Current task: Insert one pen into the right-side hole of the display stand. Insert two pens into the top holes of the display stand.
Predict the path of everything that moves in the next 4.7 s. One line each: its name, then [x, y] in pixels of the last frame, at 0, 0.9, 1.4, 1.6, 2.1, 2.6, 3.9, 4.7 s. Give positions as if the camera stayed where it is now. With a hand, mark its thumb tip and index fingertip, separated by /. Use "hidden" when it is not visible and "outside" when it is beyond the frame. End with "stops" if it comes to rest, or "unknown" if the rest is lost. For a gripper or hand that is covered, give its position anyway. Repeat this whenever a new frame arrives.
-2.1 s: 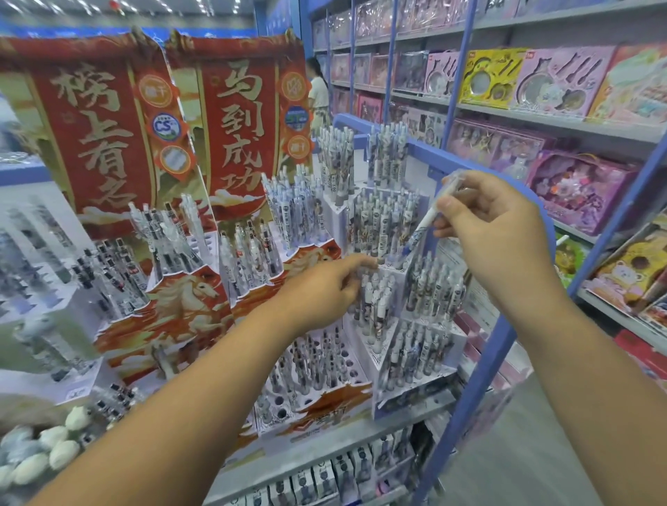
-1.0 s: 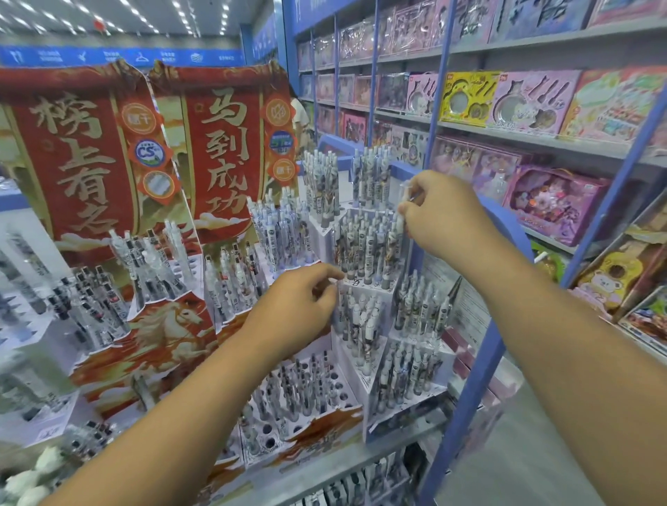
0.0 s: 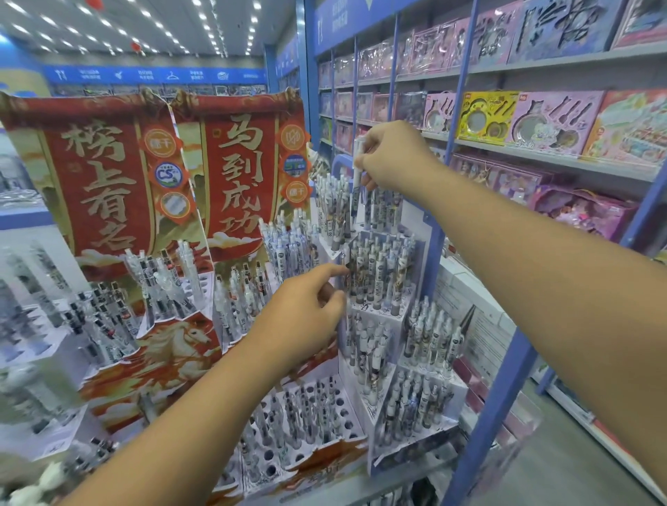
white pen: hidden hidden hidden hidden [214, 406] [223, 374] [209, 350] [165, 158]
white pen with grey top: hidden hidden hidden hidden hidden [157, 429] [84, 374] [88, 162]
left hand: [340, 288]/[349, 266] [284, 308]/[294, 287] [177, 413]/[191, 391] [140, 419]/[156, 392] [144, 405]/[163, 392] [159, 399]/[151, 410] [63, 343]/[66, 331] [57, 134]/[62, 124]
right hand: [365, 162]/[365, 165] [360, 176]/[344, 163] [247, 324]/[240, 326] [206, 390]/[203, 386] [214, 389]/[207, 390] [238, 345]/[237, 336] [229, 315]/[217, 296] [176, 120]/[159, 105]

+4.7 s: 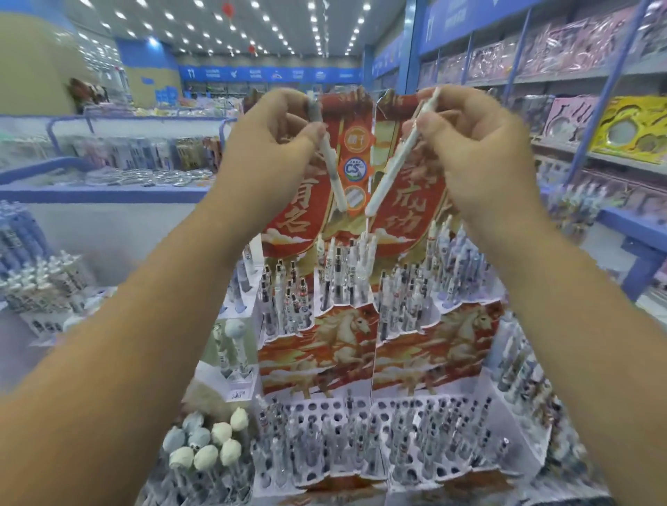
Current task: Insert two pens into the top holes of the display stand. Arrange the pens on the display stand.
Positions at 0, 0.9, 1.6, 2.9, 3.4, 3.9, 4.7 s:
white pen: [400, 157] [341, 230] [334, 257] hidden hidden hidden hidden
white pen with grey top: [328, 154] [319, 234] [321, 251] hidden hidden hidden hidden
left hand: [314, 129]/[319, 120] [316, 214]/[317, 214] [316, 225]/[319, 231] [317, 283]/[308, 258] [300, 467]/[291, 421] [347, 446]/[341, 418] [344, 439]/[335, 424]
right hand: [422, 121]/[415, 106] [346, 202]/[343, 206] [331, 224]/[330, 231] [400, 317]/[398, 273] [419, 475]/[407, 417] [453, 465]/[447, 434] [503, 451]/[505, 449]

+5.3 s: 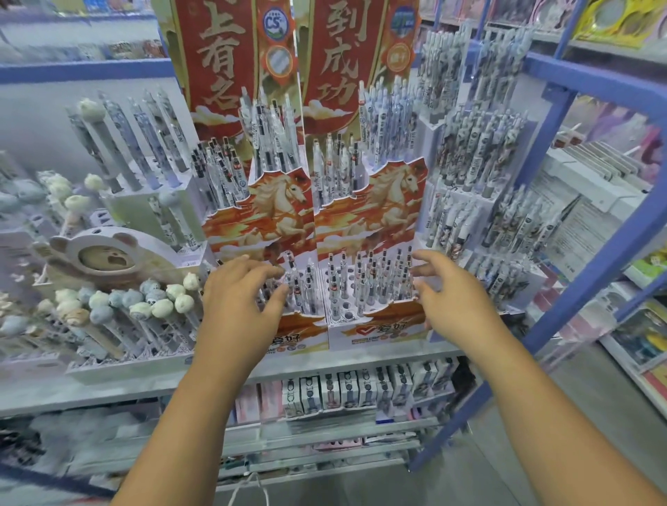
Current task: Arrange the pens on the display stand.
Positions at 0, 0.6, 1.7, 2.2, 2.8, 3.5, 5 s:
clear pen with dark top: hidden [434, 232] [385, 279] [378, 291] hidden hidden hidden
clear pen with dark top: hidden hidden [342, 274] [335, 280] [333, 265] [345, 292] hidden
clear pen with dark top: hidden hidden hidden hidden hidden [416, 250] [394, 271]
left hand: [284, 285]/[280, 275] [339, 287]/[329, 284] [341, 254]/[335, 254] [350, 276]/[334, 256] [339, 246]/[329, 245] [356, 280]/[347, 289] [222, 279]/[223, 266]
right hand: [417, 277]/[411, 250] [443, 213]/[444, 210] [389, 262]/[391, 252] [375, 282]/[379, 280] [407, 280]/[408, 264] [419, 228]/[423, 238] [412, 254]/[402, 260]

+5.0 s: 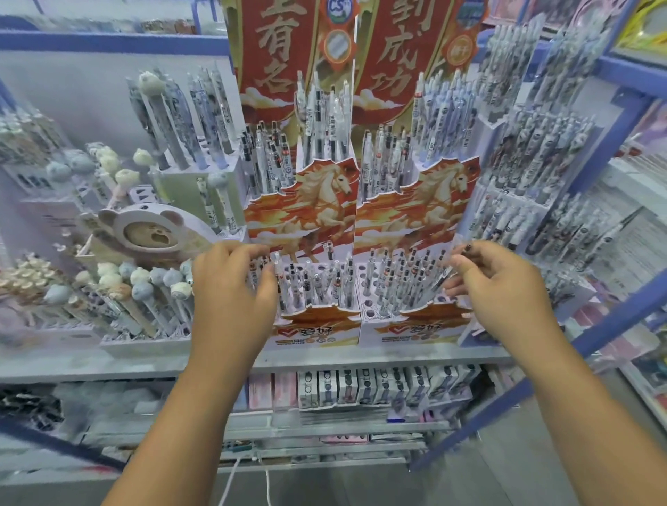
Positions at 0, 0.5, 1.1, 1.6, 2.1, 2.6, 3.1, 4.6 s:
clear pen with dark top: [440, 271] [428, 284] hidden hidden hidden hidden hidden hidden
white pen with dark clicker: hidden hidden [330, 257] [341, 225] [364, 280] hidden hidden hidden
left hand: [266, 265]/[266, 253] [283, 245]/[282, 245] [249, 241]/[262, 233] [247, 257]/[255, 242] [236, 247]/[240, 236] [255, 244]/[260, 232] [260, 235]/[265, 235] [372, 261]/[372, 249]
right hand: [460, 256]/[450, 261] [433, 279]/[428, 282] [329, 229]/[323, 222] [343, 179]/[343, 184] [373, 260]/[367, 261] [363, 277]/[373, 269] [390, 271]/[382, 250] [501, 255]/[491, 242]

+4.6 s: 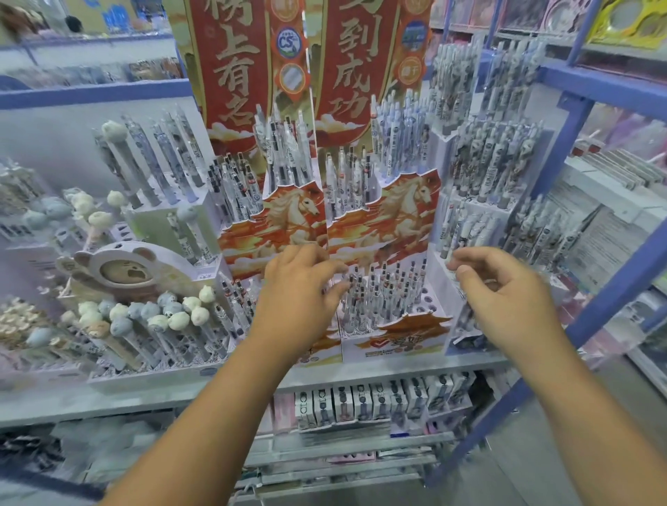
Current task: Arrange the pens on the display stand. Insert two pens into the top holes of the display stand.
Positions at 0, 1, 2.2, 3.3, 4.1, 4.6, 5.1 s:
translucent white pen: hidden [284, 304] [370, 216] [302, 61] [310, 129] hidden hidden
clear black-ink pen with green label: hidden [326, 293] [427, 225] [378, 190] [393, 186] [405, 195] [440, 264]
left hand: [343, 279]/[343, 267] [282, 290]/[293, 285] [367, 183]/[373, 186] [299, 19]/[293, 12] [303, 107]/[315, 113] [298, 122]/[321, 132] [326, 288]/[344, 274]
right hand: [464, 264]/[452, 252] [327, 276]/[319, 277] [436, 190]/[429, 186] [386, 144]/[380, 139] [401, 140]/[394, 139] [414, 151]/[410, 139] [442, 247]/[446, 241]

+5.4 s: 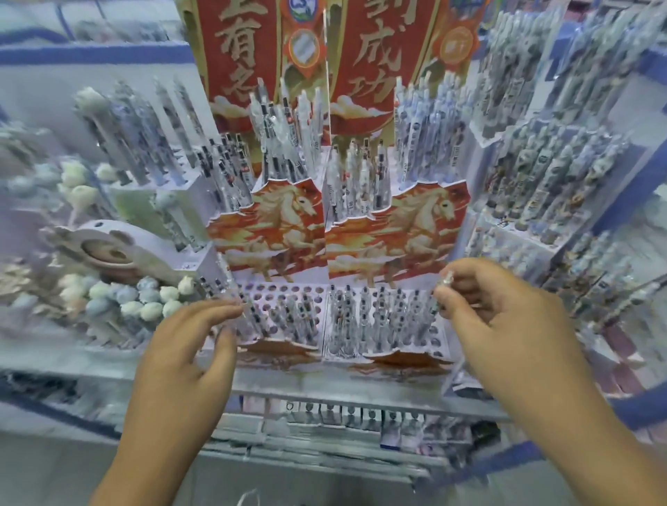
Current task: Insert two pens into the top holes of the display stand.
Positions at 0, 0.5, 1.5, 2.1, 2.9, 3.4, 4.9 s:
clear black-ink pen with green label: [434, 305] [421, 334] [435, 338] stops
frosted white pen: hidden hidden hidden [219, 254] [254, 150] outside [279, 101]
white pen with small markings: hidden hidden [229, 282] [286, 247] [391, 172] [368, 19] [316, 102]
left hand: [230, 328]/[248, 312] [202, 299]/[211, 273] [210, 267]/[223, 270] [211, 242]/[218, 240] [228, 104]/[237, 88] outside [274, 52]/[275, 52]
right hand: [436, 289]/[437, 287] [417, 327]/[412, 328] [234, 274]/[238, 283] [310, 222]/[300, 228] [417, 129]/[424, 116] outside [325, 54]/[322, 74]

